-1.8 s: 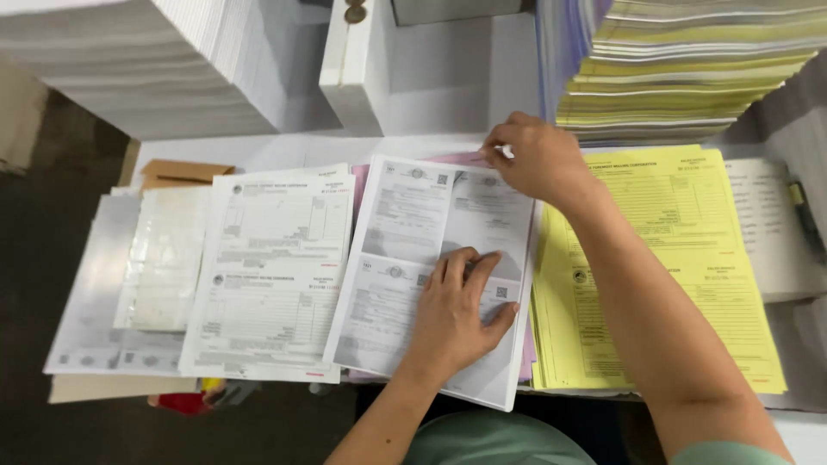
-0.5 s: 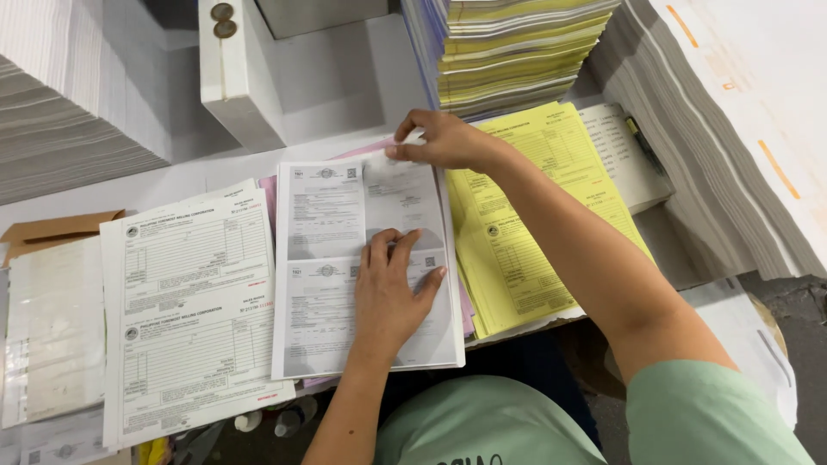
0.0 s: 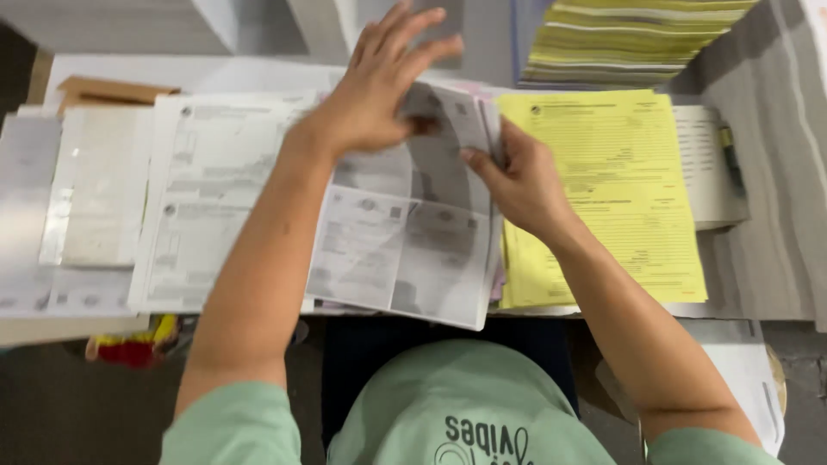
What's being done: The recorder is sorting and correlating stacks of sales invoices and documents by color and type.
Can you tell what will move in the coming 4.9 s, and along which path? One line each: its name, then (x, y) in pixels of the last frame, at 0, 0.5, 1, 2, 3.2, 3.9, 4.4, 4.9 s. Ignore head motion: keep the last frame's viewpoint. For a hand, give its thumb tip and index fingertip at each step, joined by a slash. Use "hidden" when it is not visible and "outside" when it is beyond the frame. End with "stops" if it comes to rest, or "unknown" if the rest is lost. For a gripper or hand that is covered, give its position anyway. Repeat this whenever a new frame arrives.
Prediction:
thick stack of collated forms: (407, 207) (376, 131) (516, 196) (525, 196) (585, 141) outside outside (427, 89)
left hand: (431, 121)/(447, 27) (241, 76)/(186, 5) (368, 215)/(354, 175) (388, 218)/(381, 196) (437, 186)/(427, 149) (552, 25)/outside outside (445, 55)/(447, 46)
right hand: (467, 152)/(471, 135) (496, 277)/(513, 233) (601, 218)/(636, 173) (562, 293)/(622, 222) (579, 174)/(599, 150) (721, 25)/(724, 23) (712, 13)/outside (559, 152)/(576, 96)

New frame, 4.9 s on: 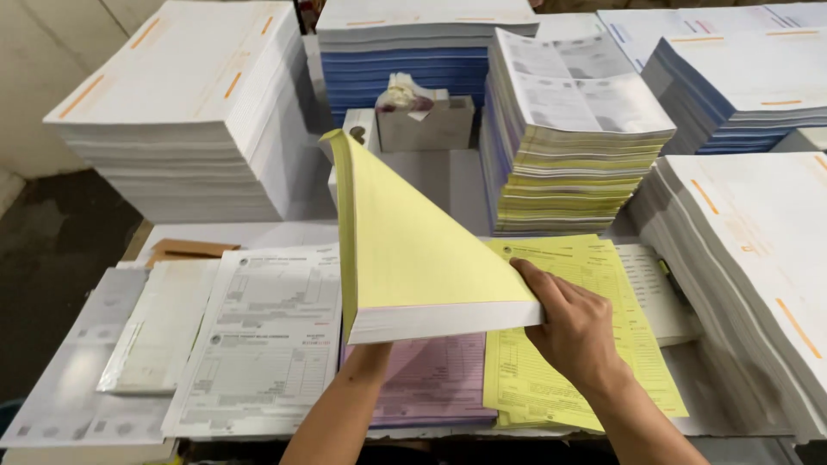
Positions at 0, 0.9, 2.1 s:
thick stack of collated forms: (426, 258) (574, 126) (552, 102)
left hand: (439, 236)/(440, 230) (517, 125)/(500, 128) (516, 101)/(497, 99)
right hand: (517, 299)/(518, 265) (569, 111)/(583, 125) (587, 117)/(608, 134)

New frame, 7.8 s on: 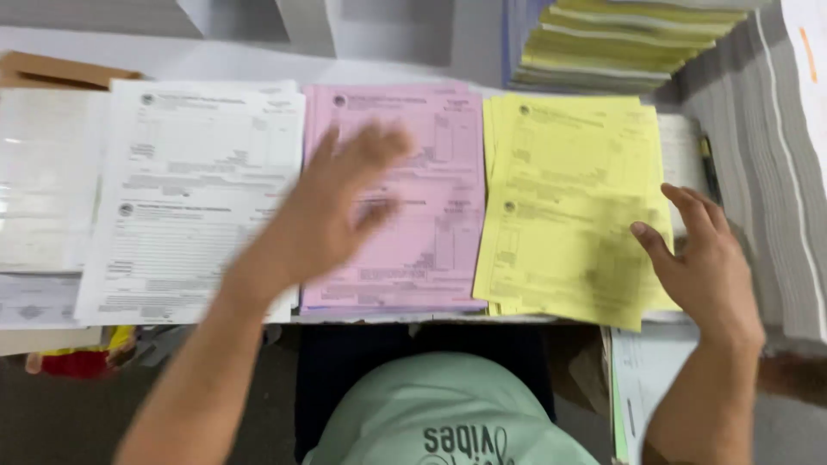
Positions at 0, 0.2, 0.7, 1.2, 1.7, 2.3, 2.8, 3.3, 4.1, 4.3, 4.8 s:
bunch of white, pink and yellow invoices: hidden hidden hidden hidden (160, 213) (215, 200) (194, 195) (184, 150) (349, 150) (355, 186) (376, 188)
white invoice sheet: hidden hidden hidden hidden hidden hidden hidden (104, 241) (104, 241) (104, 241) (160, 223)
left hand: (406, 204)/(417, 140) (481, 327)/(491, 263) (515, 358)/(535, 297) (435, 397)/(457, 373) (224, 420)/(225, 407) (221, 340)/(191, 313) (221, 317)/(215, 299) (194, 326)/(197, 316) (213, 326)/(206, 313) (204, 326)/(200, 313) (169, 295)/(167, 288)
right hand: (635, 226)/(672, 188) (644, 237)/(674, 215) (620, 243)/(651, 225) unknown

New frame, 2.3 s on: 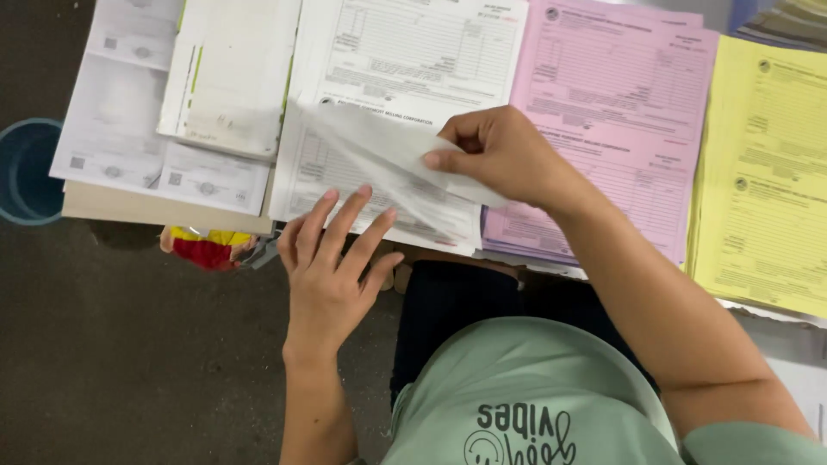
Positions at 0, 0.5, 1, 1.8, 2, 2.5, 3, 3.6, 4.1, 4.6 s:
bunch of white, pink and yellow invoices: (413, 110) (396, 101) (401, 48) (559, 81) (562, 122) (587, 128) (788, 149) (787, 170) (711, 86) (707, 189)
white invoice sheet: hidden hidden (354, 124) (354, 124) (354, 124) (405, 116) (509, 105) (550, 141) (530, 156) hidden
left hand: (401, 255)/(388, 221) (398, 233)/(407, 212) (379, 236)/(387, 226) (392, 240)/(395, 225) (382, 239)/(386, 224) (378, 197)/(373, 190) (516, 201)/(566, 179) (547, 270)/(545, 257) (582, 272)/(631, 244) (416, 283)/(395, 211)
right hand: (426, 168)/(437, 174) (421, 172)/(425, 167) (464, 78)/(466, 72) (575, 246)/(586, 205) (570, 273)/(584, 241) (605, 243)/(604, 237) (744, 308)/(768, 283) (783, 294)/(784, 276) (657, 255)/(656, 237) (812, 244)/(814, 243)

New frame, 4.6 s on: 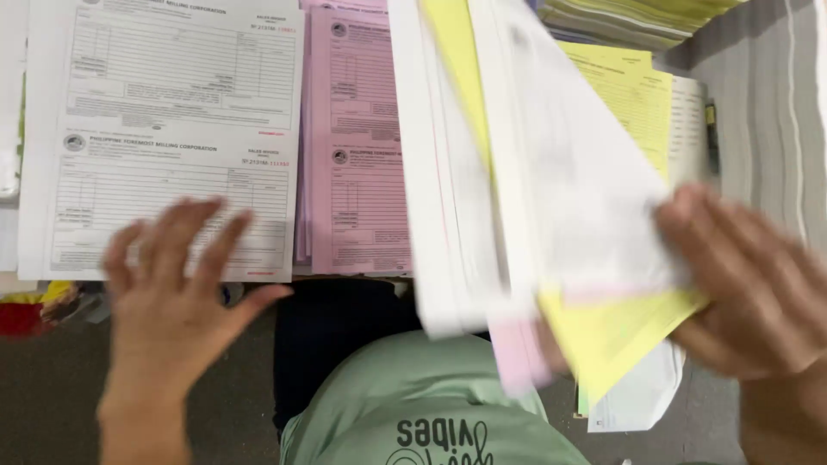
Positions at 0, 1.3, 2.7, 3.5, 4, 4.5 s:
bunch of white, pink and yellow invoices: (556, 181) hidden (630, 153) (616, 167) (579, 138) (505, 81)
white invoice sheet: (174, 136) (426, 143) hidden hidden hidden hidden
white invoice sheet: hidden (206, 115) (223, 122) (213, 110) outside (373, 187)
left hand: (292, 296)/(254, 221) (430, 263)/(439, 244) (191, 260)/(203, 234) (171, 246)/(151, 224) (50, 154)/outside (428, 257)/(435, 239)

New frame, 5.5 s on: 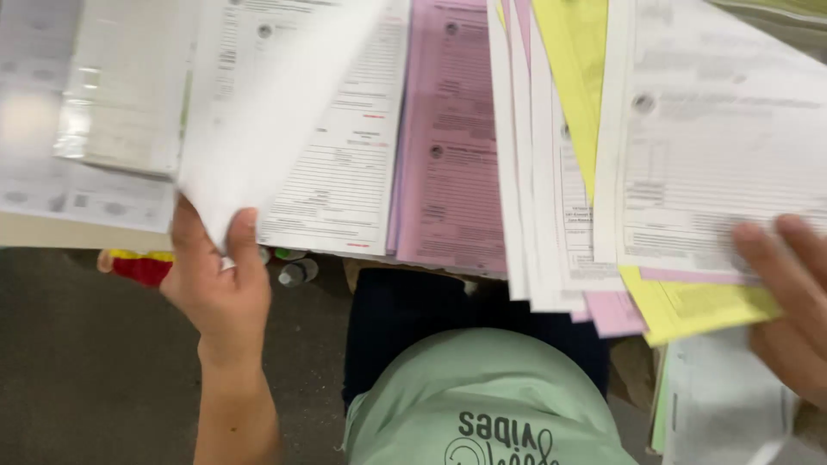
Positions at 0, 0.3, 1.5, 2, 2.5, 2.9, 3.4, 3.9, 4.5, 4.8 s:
bunch of white, pink and yellow invoices: (685, 149) (757, 178) hidden (586, 132) (679, 156) (739, 170) (750, 163) (740, 170) (737, 147) outside
white invoice sheet: (278, 90) (453, 143) (473, 160) hidden hidden hidden hidden hidden hidden hidden
white invoice sheet: hidden (293, 122) (293, 122) (293, 122) (319, 100) (344, 111) (484, 92) (511, 176) (514, 179) (525, 181)
left hand: (256, 216)/(212, 190) (503, 279)/(526, 237) (499, 274)/(508, 251) (527, 288)/(539, 279) (314, 242)/(321, 219) (305, 224)/(303, 210) (445, 227)/(485, 198) (503, 295)/(513, 278) (510, 303)/(559, 268) (514, 297)/(551, 271)
right hand: (722, 308)/(716, 287) (732, 307)/(733, 311) unknown

